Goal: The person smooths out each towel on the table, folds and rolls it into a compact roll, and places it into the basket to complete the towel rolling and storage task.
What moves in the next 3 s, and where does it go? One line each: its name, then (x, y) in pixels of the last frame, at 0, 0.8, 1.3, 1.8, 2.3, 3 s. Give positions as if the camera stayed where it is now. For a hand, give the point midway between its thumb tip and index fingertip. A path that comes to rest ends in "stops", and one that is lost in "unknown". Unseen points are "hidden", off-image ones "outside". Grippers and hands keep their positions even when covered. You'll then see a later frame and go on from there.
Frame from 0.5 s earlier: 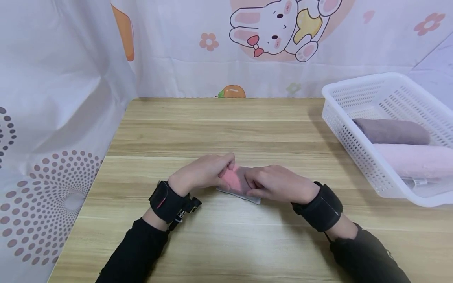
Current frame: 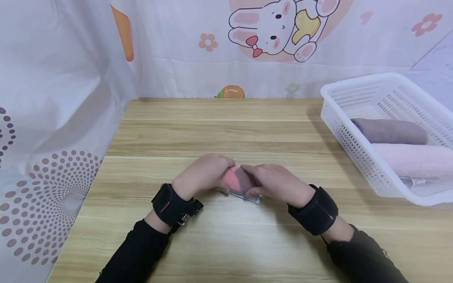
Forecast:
pink and grey towel: (239, 181) (240, 181) (239, 181) (239, 182) (258, 175) (319, 164)
left hand: (235, 185) (236, 184) (235, 182) (236, 183) (255, 176) (313, 167)
right hand: (248, 183) (249, 183) (249, 185) (251, 185) (273, 181) (340, 172)

